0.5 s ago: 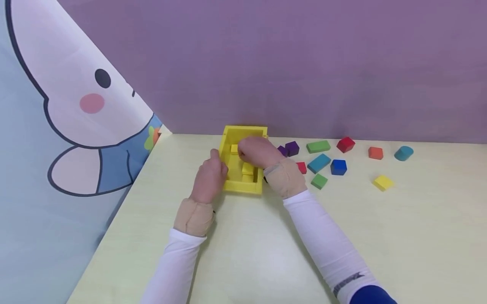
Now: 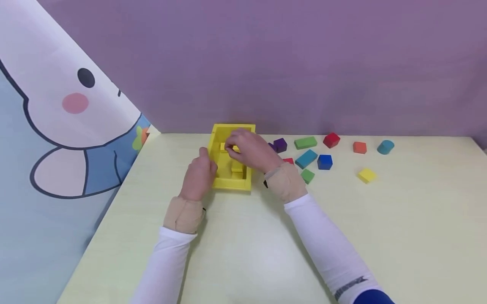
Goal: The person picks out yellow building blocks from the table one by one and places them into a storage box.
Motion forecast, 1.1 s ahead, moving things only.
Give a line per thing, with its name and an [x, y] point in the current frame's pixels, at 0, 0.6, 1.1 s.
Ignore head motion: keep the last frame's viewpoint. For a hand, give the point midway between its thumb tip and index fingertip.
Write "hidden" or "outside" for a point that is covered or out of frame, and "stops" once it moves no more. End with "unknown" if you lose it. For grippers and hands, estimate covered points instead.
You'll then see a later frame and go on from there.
right hand: [225, 151] [244, 151] [263, 151]

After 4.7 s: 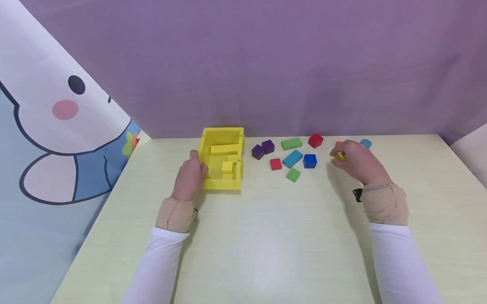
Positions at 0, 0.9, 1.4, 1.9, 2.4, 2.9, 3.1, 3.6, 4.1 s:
flat yellow square block: [339, 156] [309, 150] [288, 144] [265, 142] [245, 142] [227, 144] [225, 145] hidden hidden
right hand: [331, 160] [301, 153] [280, 148] [254, 146] [235, 145] [219, 148] [218, 149] [221, 153] [221, 156]

